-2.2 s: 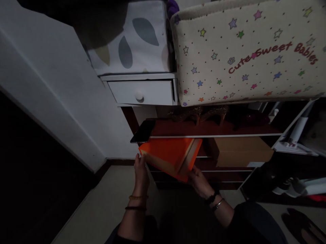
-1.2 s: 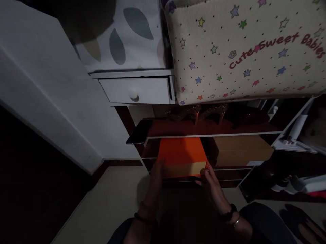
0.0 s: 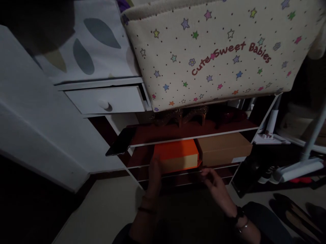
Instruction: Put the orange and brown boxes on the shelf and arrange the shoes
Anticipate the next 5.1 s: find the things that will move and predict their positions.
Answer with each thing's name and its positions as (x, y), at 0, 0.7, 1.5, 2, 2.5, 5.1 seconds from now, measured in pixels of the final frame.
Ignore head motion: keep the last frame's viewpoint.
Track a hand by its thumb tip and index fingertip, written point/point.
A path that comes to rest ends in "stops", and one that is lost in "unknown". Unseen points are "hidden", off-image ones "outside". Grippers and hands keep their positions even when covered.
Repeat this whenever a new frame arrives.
glittery gold high-heeled shoe: (170, 117) (170, 117) (170, 117) (170, 117) (170, 118) (161, 125)
glittery gold high-heeled shoe: (196, 115) (196, 115) (196, 115) (196, 115) (196, 117) (180, 123)
left hand: (156, 154)/(160, 153) (156, 154)/(159, 152) (156, 160)/(152, 154) (177, 121)/(171, 118) (179, 115)/(174, 114) unknown
right hand: (203, 174)/(204, 171) (244, 141)/(237, 142) (256, 145)/(248, 143) (217, 117)/(219, 108) (198, 113)/(198, 103) (239, 112)/(232, 112)

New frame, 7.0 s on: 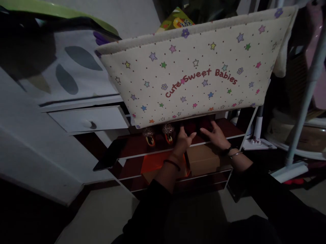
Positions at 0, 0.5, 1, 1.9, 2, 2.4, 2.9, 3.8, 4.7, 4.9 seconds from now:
dark red shoe: (190, 127) (190, 128) (189, 135) stops
dark red shoe: (205, 125) (204, 125) (203, 126) (203, 126) (203, 126) (203, 126) (203, 126) (203, 126) (217, 121) (231, 124)
left hand: (197, 132)/(186, 122) (198, 132)/(187, 123) (200, 142)/(185, 129) outside/(157, 182) outside/(153, 183) outside/(152, 188) outside/(150, 194) (144, 185)/(143, 185) (113, 190)/(114, 191) (115, 190)/(115, 190)
right hand: (200, 128)/(202, 119) (200, 128)/(203, 119) (206, 138)/(212, 131) outside/(223, 185) outside/(224, 185) outside/(222, 181) outside/(224, 186) (207, 172)/(208, 182) (205, 131)/(204, 118) (181, 145)/(168, 134)

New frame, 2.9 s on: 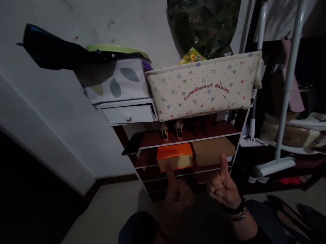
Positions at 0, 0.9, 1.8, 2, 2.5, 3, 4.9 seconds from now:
brown cardboard shoe box: (213, 150) (213, 150) (213, 150) (213, 150) (213, 150) (213, 150) (235, 173)
glittery gold high-heeled shoe: (165, 131) (165, 131) (165, 131) (165, 131) (166, 130) (176, 126) (176, 126)
dark red shoe: (206, 124) (206, 124) (218, 121) (229, 124) stops
left hand: (190, 202)/(170, 163) (159, 168)/(158, 168) (136, 169)/(137, 170) (138, 170)/(137, 170) (135, 169)/(136, 170) (149, 169)/(147, 168) unknown
right hand: (218, 193)/(220, 155) (209, 157)/(209, 164) (207, 127)/(207, 117) (189, 136)/(179, 128) (172, 142)/(160, 136) (204, 154)/(204, 142) (266, 195)/(261, 189)

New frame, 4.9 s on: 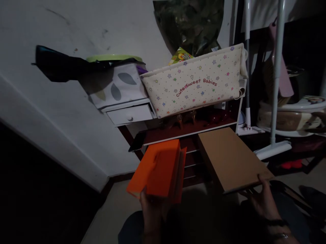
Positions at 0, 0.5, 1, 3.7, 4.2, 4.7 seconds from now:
orange shoe box: hidden hidden (165, 191) (161, 155) stops
brown cardboard shoe box: (232, 159) (216, 145) stops

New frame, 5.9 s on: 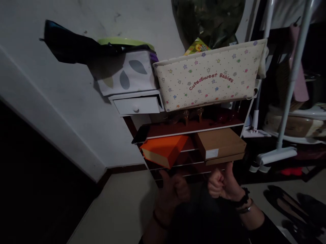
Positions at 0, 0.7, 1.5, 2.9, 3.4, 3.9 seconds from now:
brown cardboard shoe box: (221, 145) (221, 145) (220, 142) hidden (232, 174) (223, 155)
left hand: (160, 170)/(174, 187) (185, 170)/(189, 178) (196, 159)/(202, 159) unknown
right hand: (232, 161)/(225, 184) (239, 164)/(223, 161) (218, 161)/(213, 147) unknown

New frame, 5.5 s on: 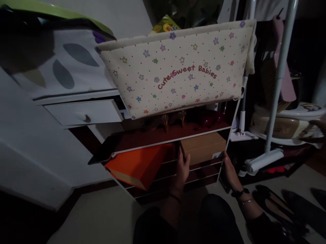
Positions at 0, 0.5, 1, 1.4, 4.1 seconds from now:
orange shoe box: (138, 166) (138, 166) (138, 166) (138, 166) (161, 201)
left hand: (189, 153)/(182, 145) (190, 159)/(179, 150) (144, 191)/(150, 186) (139, 188)/(145, 178) (143, 229)/(140, 208)
right hand: (226, 157)/(223, 150) (228, 162)/(227, 155) (188, 194)/(188, 181) (135, 199)/(126, 184) (192, 216)/(198, 198)

